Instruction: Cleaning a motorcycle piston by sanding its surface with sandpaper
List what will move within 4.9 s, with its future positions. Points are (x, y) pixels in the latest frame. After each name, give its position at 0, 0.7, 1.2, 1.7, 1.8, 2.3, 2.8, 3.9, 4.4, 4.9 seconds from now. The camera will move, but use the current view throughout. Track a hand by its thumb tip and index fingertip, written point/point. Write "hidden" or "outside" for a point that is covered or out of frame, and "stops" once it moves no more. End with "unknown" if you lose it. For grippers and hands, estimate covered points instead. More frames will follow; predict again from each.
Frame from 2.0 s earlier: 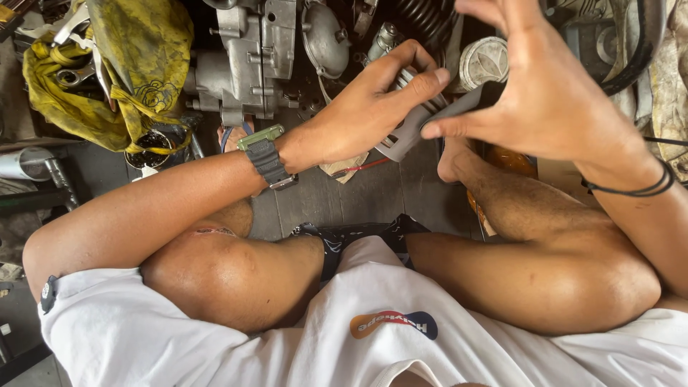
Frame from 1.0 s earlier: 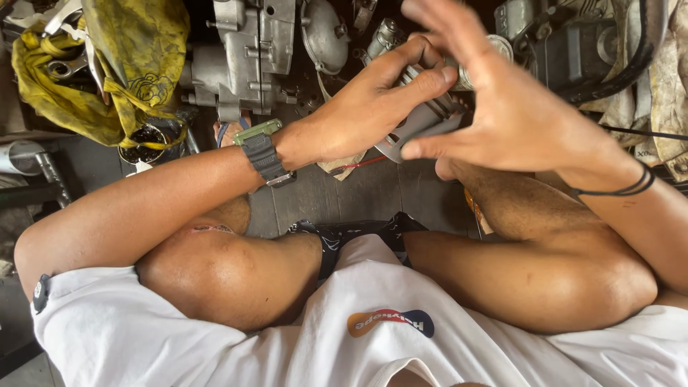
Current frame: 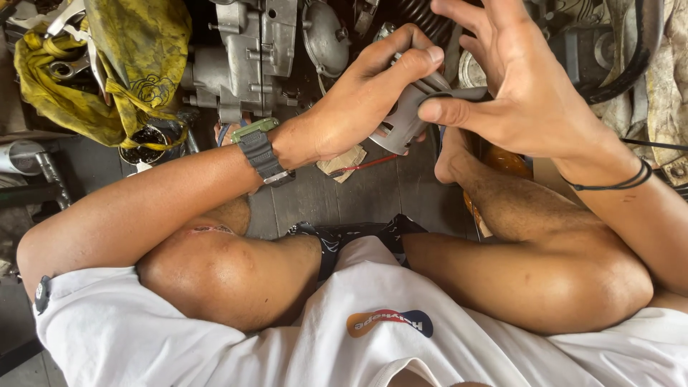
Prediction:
silver metal piston: (409, 104) (415, 97) (408, 86) (406, 82) (408, 83) (405, 84) (404, 83) (405, 86) (407, 88) (411, 89)
folded gray sandpaper: (457, 96) (428, 128) (448, 103) (452, 89) (429, 120) (444, 103) (446, 96) (451, 86) (436, 108) (426, 120)
left hand: (428, 56)/(434, 69) (423, 50)/(437, 58) (414, 42)/(428, 41) (406, 37)/(425, 29) (409, 41)/(425, 35) (409, 40)/(428, 35) (403, 37)/(422, 35) (414, 44)/(419, 43) (412, 49)/(420, 50) (417, 49)/(425, 51)
right hand: (429, 122)/outside (389, 141)/outside (404, 112)/outside (414, 103)/outside (390, 138)/outside (403, 119)/outside (405, 119)/outside (408, 102)/outside (396, 127)/outside (385, 135)/outside

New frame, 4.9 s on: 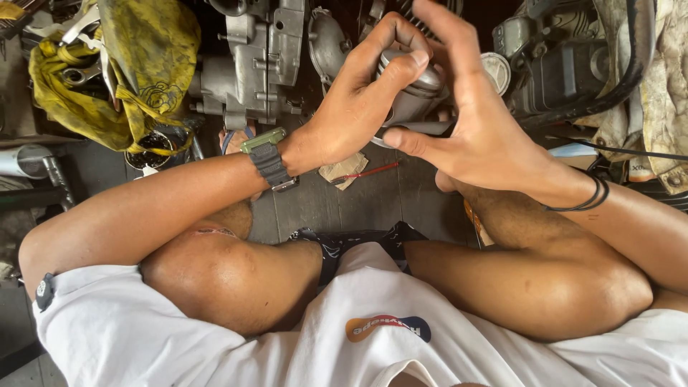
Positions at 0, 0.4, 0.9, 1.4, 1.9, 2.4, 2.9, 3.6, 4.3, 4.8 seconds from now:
silver metal piston: (410, 98) (406, 100) (406, 104) (401, 104) (403, 108) (403, 110) (402, 112) (405, 100) (410, 87) (415, 88)
folded gray sandpaper: (425, 128) (435, 113) (423, 133) (448, 105) (429, 126) (420, 140) (425, 134) (439, 127) stops
left hand: (415, 60)/(424, 61) (414, 56)/(421, 63) (412, 61)/(422, 68) (410, 56)/(426, 67) (412, 63)/(426, 74) (412, 69)/(421, 82) (411, 68)/(424, 79) (405, 46)/(428, 56) (399, 36)/(428, 35) (411, 42)/(432, 40)
right hand: (385, 142)/(418, 9) (395, 125)/outside (385, 148)/(418, 12) (409, 123)/outside (395, 142)/outside (383, 157)/(416, 17) (389, 155)/(428, 8) (406, 155)/(414, 15) (397, 150)/outside (396, 145)/(419, 4)

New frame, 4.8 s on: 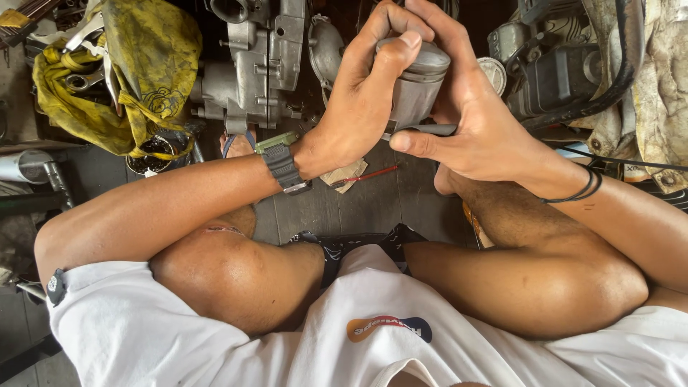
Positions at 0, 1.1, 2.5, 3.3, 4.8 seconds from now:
silver metal piston: (413, 90) (416, 88) (422, 85) (420, 89) (423, 111)
folded gray sandpaper: (432, 129) (458, 122) (458, 123) (456, 119) (469, 113)
left hand: (408, 46)/(428, 44) (409, 26)/(441, 29) (415, 26)/(442, 30) (414, 26)/(441, 30) (429, 60)/(454, 64)
right hand: (395, 146)/(415, 10) (422, 149)/(426, 10) (423, 152)/(424, 5) (426, 148)/(430, 3) (429, 135)/(432, 10)

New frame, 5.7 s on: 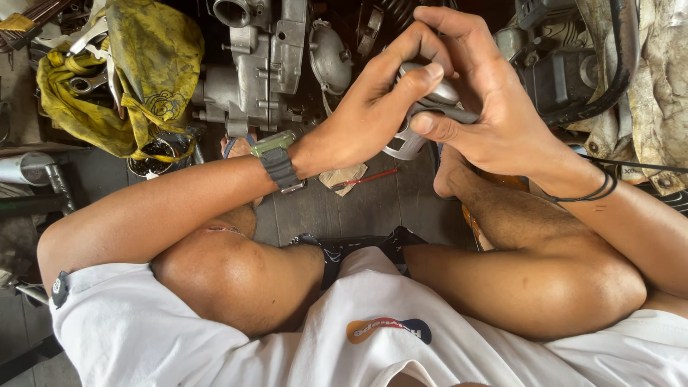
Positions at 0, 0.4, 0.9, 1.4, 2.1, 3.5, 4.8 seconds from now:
silver metal piston: (421, 110) (417, 110) (413, 111) (414, 110) (415, 116) (415, 116) (416, 124)
folded gray sandpaper: (451, 113) (455, 113) (459, 117) (447, 125) (454, 130) (452, 129) (459, 132)
left hand: (432, 71)/(444, 74) (423, 66)/(443, 70) (410, 57)/(441, 69) (413, 55)/(442, 66) (416, 62)/(448, 73) (413, 64)/(446, 77) (423, 84)/(449, 87)
right hand: (412, 127)/(422, 17) (415, 129)/(419, 15) (419, 140)/(421, 10) (409, 148)/(417, 13) (417, 158)/(421, 18) (414, 155)/(419, 22) (416, 154)/(422, 33)

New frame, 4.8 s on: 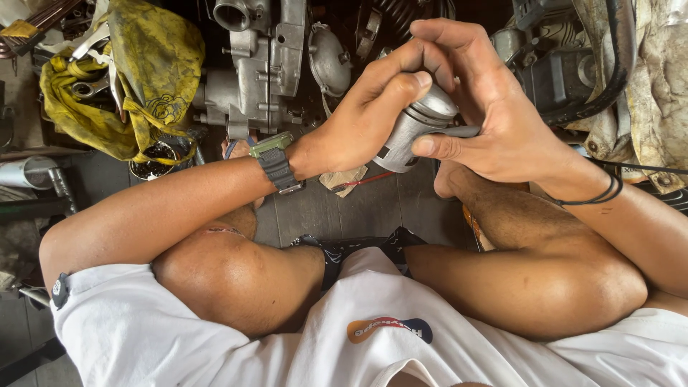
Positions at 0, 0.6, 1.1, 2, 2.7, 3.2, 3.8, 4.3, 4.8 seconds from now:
folded gray sandpaper: (456, 132) (461, 123) (457, 130) (455, 131) (460, 128) (463, 120) (460, 128) (446, 133) (452, 131)
left hand: (420, 84)/(446, 88) (410, 74)/(446, 84) (414, 77)/(446, 90) (420, 78)/(449, 86) (418, 81)/(448, 87) (412, 71)/(449, 79) (429, 81)/(449, 80) (429, 91)/(450, 89) (419, 74)/(449, 79)
right hand: (414, 154)/(419, 34) (425, 144)/(420, 27) (420, 154)/(420, 28) (413, 155)/(424, 25) (417, 153)/(423, 22) (423, 145)/(431, 14) (412, 147)/(431, 11) (400, 148)/(421, 15) (407, 151)/(423, 12)

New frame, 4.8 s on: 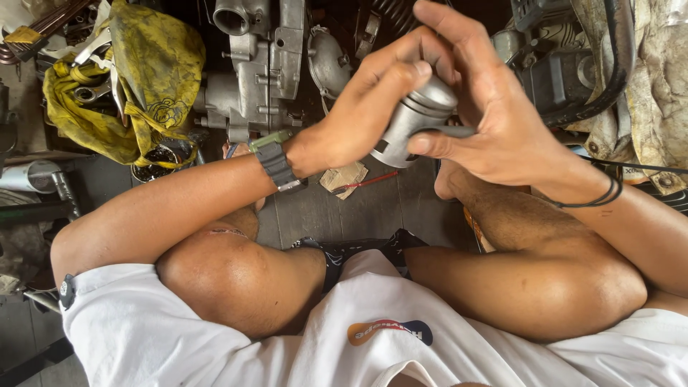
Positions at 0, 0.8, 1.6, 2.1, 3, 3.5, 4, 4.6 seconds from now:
silver metal piston: (413, 119) (411, 119) (419, 88) (416, 95) (417, 92) (415, 97) (419, 98) (418, 124)
folded gray sandpaper: (451, 131) (453, 138) (468, 98) (445, 117) (459, 104) (455, 110) (432, 134) (438, 150)
left hand: (419, 75)/(448, 79) (415, 68)/(448, 80) (390, 30)/(424, 0) (403, 44)/(435, 29) (406, 35)/(448, 22) (408, 35)/(449, 24) (411, 43)/(451, 28) (433, 71)/(464, 70)
right hand: (407, 151)/(422, 13) (406, 160)/(430, 7) (426, 96)/outside (404, 138)/outside (419, 98)/(409, 38) (407, 114)/(408, 40) (395, 153)/(414, 46) (413, 177)/(421, 40)

